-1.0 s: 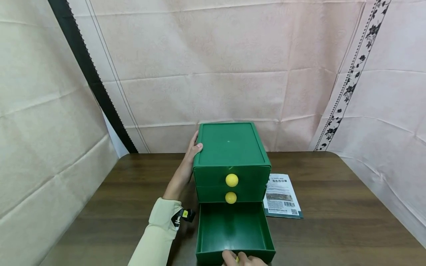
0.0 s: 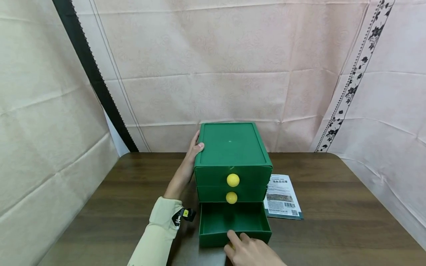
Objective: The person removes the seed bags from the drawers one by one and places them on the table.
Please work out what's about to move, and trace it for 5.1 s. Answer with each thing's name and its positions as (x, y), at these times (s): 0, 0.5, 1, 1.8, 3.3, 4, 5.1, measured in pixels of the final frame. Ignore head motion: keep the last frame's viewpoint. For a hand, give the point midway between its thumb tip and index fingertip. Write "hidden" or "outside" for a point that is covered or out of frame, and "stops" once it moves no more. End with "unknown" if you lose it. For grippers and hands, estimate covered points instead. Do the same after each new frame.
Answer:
green drawer with yellow knob: (234, 226) (232, 223) (231, 220) (229, 216) (228, 216) (226, 212) (226, 209)
right hand: (227, 263) (226, 252) (228, 243) (231, 232) (231, 229) (230, 222) (230, 217)

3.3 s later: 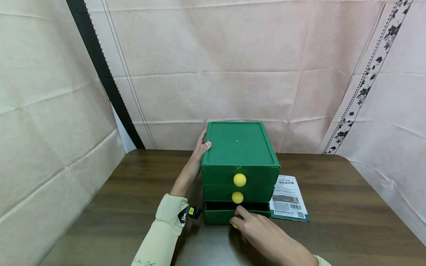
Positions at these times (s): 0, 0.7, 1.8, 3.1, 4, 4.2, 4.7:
right hand: (235, 229) (234, 221) (235, 216) (233, 212) (235, 205) stops

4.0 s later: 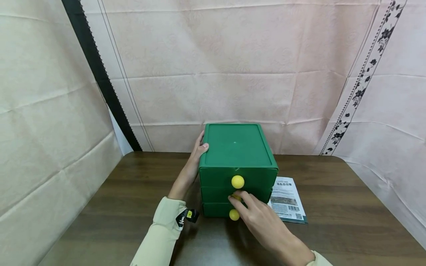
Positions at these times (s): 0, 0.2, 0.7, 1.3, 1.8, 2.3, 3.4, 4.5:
green drawer with yellow knob: (235, 194) (235, 194) (235, 194) (235, 197) (235, 200) (235, 202) (238, 210) (240, 217)
right hand: (233, 207) (233, 207) (233, 205) (234, 208) (235, 213) (233, 220) (236, 236) (233, 244)

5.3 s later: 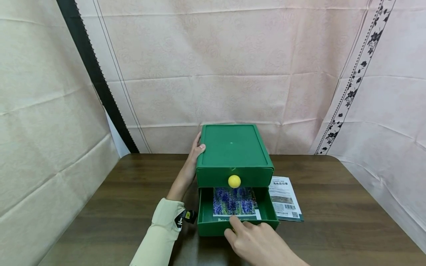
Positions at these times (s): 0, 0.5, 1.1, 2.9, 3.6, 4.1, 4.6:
green drawer with yellow knob: (236, 216) (237, 219) (237, 223) (239, 226) stops
right hand: (231, 243) (230, 249) (227, 265) outside (245, 227) (246, 221) (247, 222)

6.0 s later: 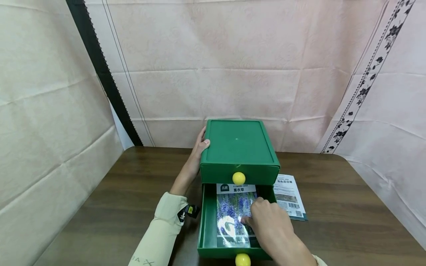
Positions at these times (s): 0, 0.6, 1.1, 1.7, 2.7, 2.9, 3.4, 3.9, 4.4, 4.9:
lavender seed bag: (237, 214) (240, 215) (242, 214) (244, 214) (257, 225) (261, 227) (276, 234) (293, 233) (310, 220) (313, 198)
right hand: (248, 221) (250, 211) (255, 209) (260, 205) (270, 210) (273, 211) (286, 214) (294, 212) (310, 197) (317, 180)

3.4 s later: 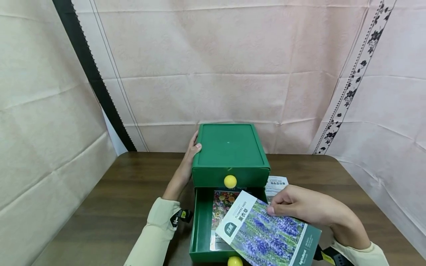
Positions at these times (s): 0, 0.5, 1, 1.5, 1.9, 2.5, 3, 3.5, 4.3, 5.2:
lavender seed bag: (268, 234) (283, 232) (299, 219) (302, 197) (303, 179) (304, 168) (296, 173) (292, 181) (282, 190) (281, 197)
right hand: (277, 215) (285, 212) (299, 196) (306, 180) (311, 169) (314, 166) (305, 169) (300, 175) (291, 187) (292, 197)

